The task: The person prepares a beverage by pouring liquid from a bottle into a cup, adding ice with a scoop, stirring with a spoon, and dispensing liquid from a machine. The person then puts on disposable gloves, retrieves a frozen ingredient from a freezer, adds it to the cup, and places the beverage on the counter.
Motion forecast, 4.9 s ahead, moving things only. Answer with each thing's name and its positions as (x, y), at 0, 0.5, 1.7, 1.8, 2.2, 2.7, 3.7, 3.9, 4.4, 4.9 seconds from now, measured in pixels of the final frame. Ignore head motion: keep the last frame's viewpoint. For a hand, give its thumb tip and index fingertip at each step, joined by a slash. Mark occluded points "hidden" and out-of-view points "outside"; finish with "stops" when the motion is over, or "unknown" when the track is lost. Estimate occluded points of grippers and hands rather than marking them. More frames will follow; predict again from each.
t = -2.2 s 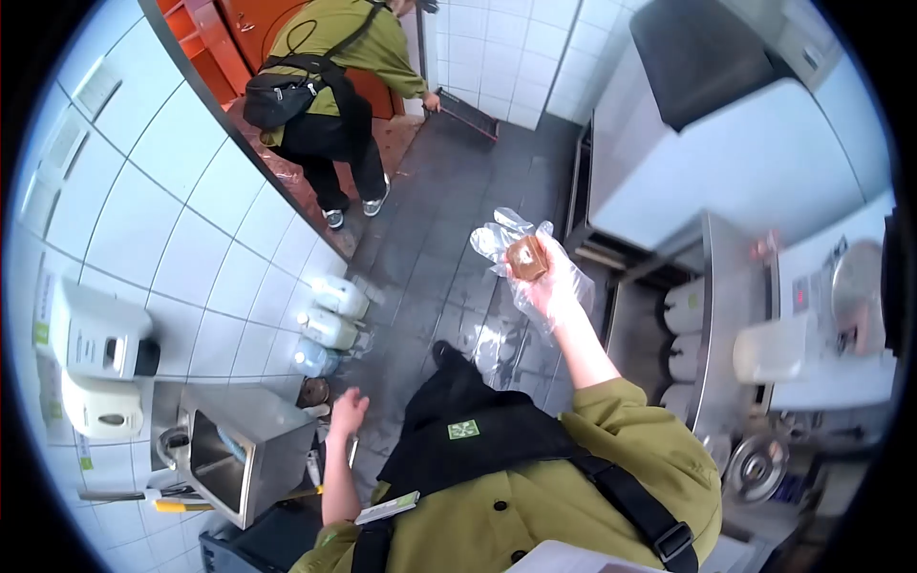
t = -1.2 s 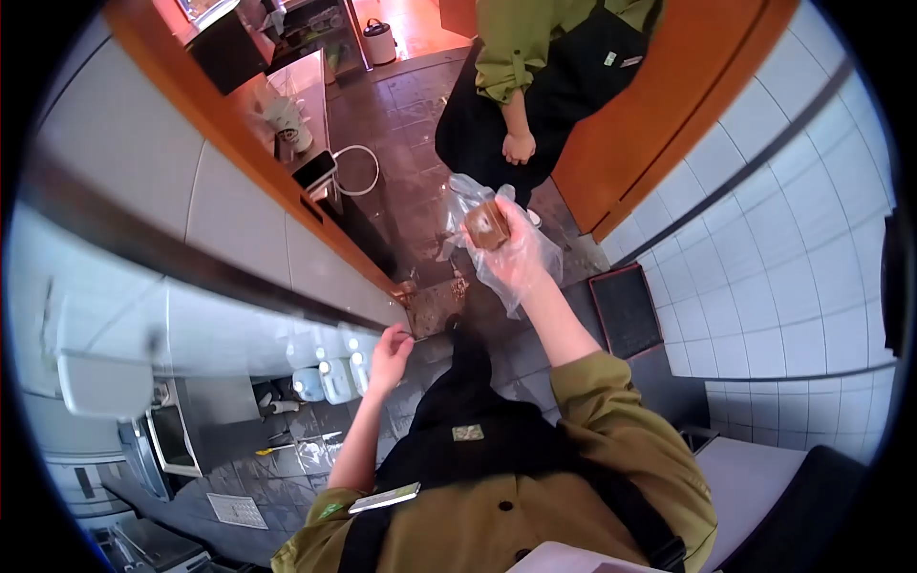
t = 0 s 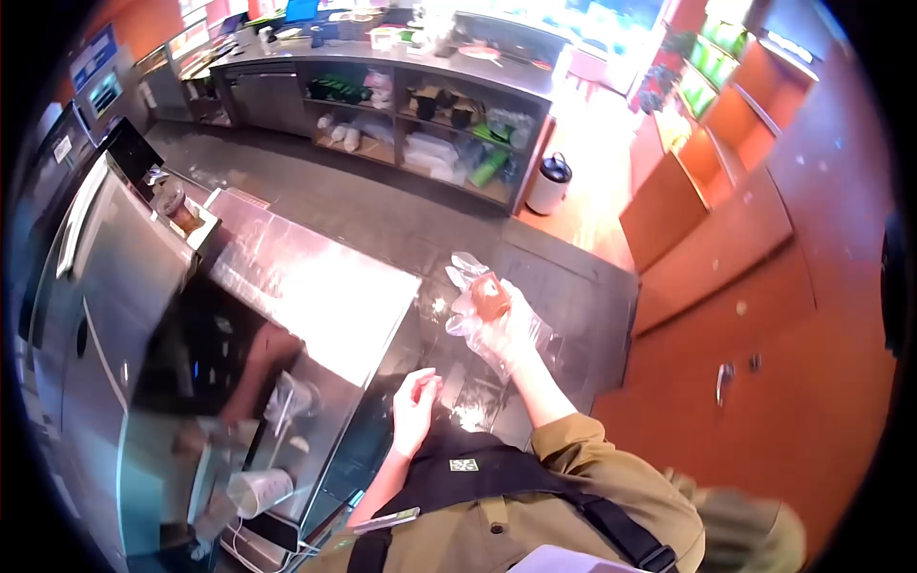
brown frozen block: (490, 298) (428, 132) (187, 164) (177, 178) (178, 171) (174, 163) (182, 143) (183, 146) (188, 123) (188, 87)
clear plastic cup of brown drink: (176, 208) (176, 208) (176, 208) (176, 208) (176, 208) (191, 198) (184, 149) (185, 152) (189, 129) (188, 92)
left hand: (436, 383)/(435, 371) (411, 193)/(409, 193) (195, 210)/(187, 224) (204, 207)/(198, 220) (203, 186)/(195, 206) (196, 183)/(189, 206) (191, 135)/(172, 153) (195, 141)/(172, 157) (200, 119)/(173, 135) (197, 87)/(173, 94)
right hand: (505, 283)/(488, 281) (430, 120)/(419, 124) (184, 160)/(183, 167) (176, 176)/(174, 182) (175, 164)/(170, 175) (175, 158)/(168, 165) (188, 131)/(177, 122) (186, 94)/(174, 105) (213, 96)/(207, 106) (228, 75)/(216, 84)

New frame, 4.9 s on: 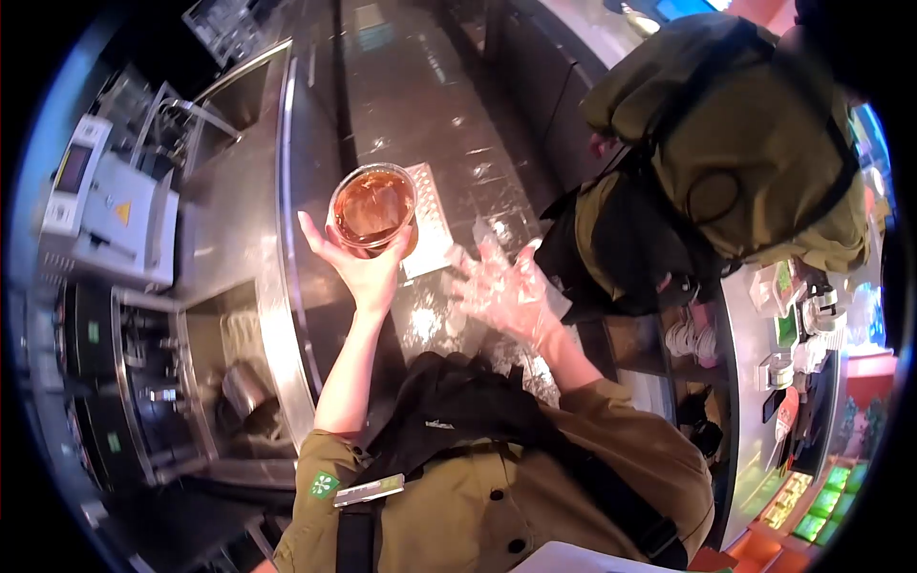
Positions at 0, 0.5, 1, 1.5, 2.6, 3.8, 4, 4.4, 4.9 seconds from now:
brown frozen block: (372, 209) (517, 3) hidden hidden hidden hidden hidden hidden hidden
clear plastic cup of brown drink: (372, 209) (518, 11) (616, 33) (649, 66) (660, 80) (660, 80) hidden hidden hidden
left hand: (404, 231)/(301, 215) (527, 21)/outside (621, 35)/(604, 8) (645, 61)/(647, 41) (335, 74)/(334, 76) (440, 349)/(449, 374) (464, 446)/(464, 459) (525, 560)/outside outside
right hand: (531, 245)/(482, 237) (543, 106)/(520, 111) (605, 106)/(583, 106) (579, 86)/(578, 109) (300, 122)/(307, 142) (432, 457)/(476, 467) (447, 531)/(486, 534) outside outside

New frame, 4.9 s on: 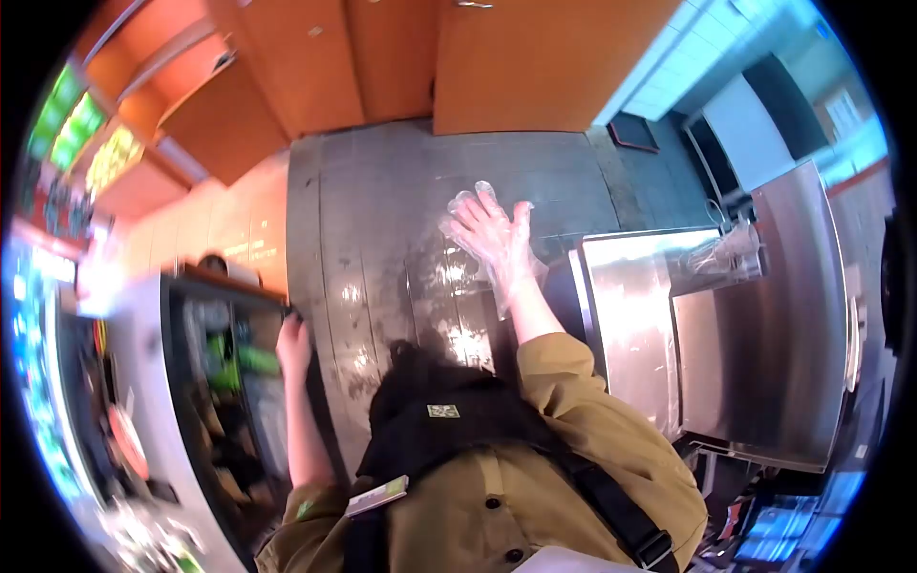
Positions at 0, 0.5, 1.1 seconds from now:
left hand: (308, 331)/(301, 323) (477, 133)/(476, 133) (623, 61)/(621, 62)
right hand: (526, 204)/(480, 195) (612, 131)/(609, 132) (698, 161)/(693, 151)

